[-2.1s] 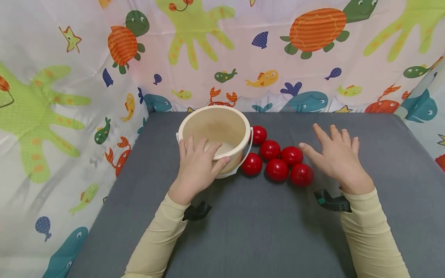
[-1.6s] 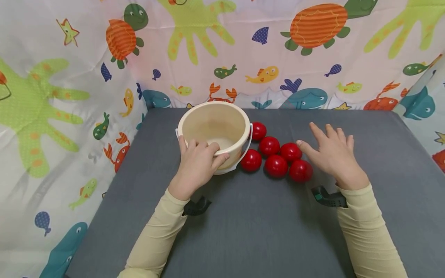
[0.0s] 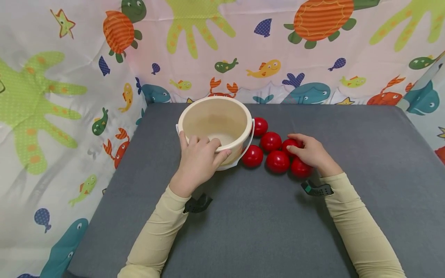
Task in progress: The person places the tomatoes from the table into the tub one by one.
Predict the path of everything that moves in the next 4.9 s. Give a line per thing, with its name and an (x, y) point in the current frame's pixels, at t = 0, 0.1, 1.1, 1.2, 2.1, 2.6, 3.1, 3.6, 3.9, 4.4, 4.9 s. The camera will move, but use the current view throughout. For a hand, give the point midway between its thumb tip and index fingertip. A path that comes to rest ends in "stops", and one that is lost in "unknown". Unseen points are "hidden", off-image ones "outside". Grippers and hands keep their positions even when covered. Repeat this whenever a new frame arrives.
red tomato: (292, 148) (292, 149) (300, 132) (301, 127) (252, 98) (225, 112) (220, 127) (222, 134) (224, 144) hidden hidden
right hand: (288, 142) (288, 142) (299, 123) (300, 118) (250, 90) (223, 107) (214, 125) (216, 132) (217, 130) (218, 123) (277, 98)

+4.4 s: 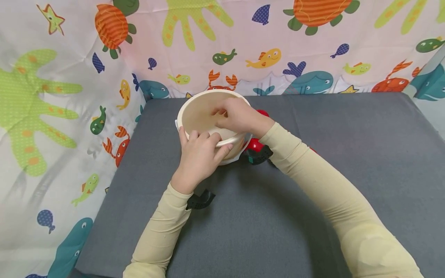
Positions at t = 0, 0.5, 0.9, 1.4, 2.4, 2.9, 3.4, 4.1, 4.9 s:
right hand: (217, 118) (277, 90) (320, 104) (332, 121) (326, 129) (313, 137) (302, 147) (300, 151) (304, 146)

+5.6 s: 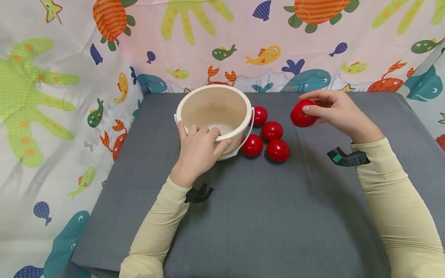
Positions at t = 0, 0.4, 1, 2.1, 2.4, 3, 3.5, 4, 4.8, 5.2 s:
red tomato: (305, 114) (267, 92) (217, 104) (219, 120) (220, 123) (229, 128) stops
right hand: (301, 105) (263, 83) (213, 98) (212, 119) (214, 123) (213, 115) (254, 92) (300, 108) (300, 124) (289, 130)

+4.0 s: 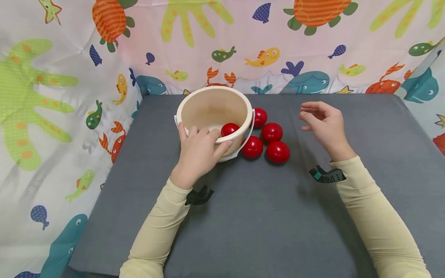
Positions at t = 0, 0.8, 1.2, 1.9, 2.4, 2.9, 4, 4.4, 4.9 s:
red tomato: (277, 152) (277, 152) (277, 152) (278, 150) (277, 151) (276, 152) (279, 148) (283, 141) (288, 124)
right hand: (301, 110) (300, 125) (289, 132) (277, 144) (275, 146) (275, 147) (280, 141) (286, 133) (289, 116)

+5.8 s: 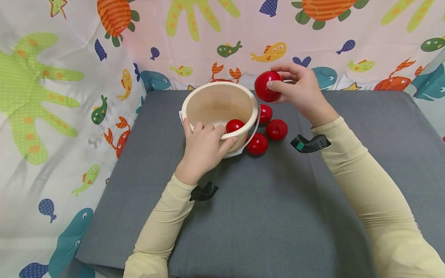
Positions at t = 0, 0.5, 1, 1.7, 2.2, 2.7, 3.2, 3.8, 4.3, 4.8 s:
red tomato: (268, 86) (238, 87) (221, 103) (220, 116) (219, 121) stops
right hand: (270, 77) (238, 79) (219, 98) (216, 114) (217, 113) (223, 97) (287, 73) (307, 100) (304, 105) (295, 110)

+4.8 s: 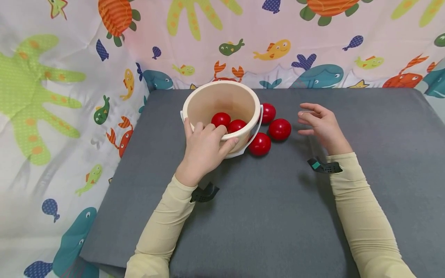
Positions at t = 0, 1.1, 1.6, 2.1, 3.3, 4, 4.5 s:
red tomato: (280, 129) (279, 129) (278, 130) (279, 131) (281, 92) (238, 88) (222, 102)
right hand: (299, 109) (278, 123) (277, 124) (278, 125) (281, 85) (238, 83) (222, 98)

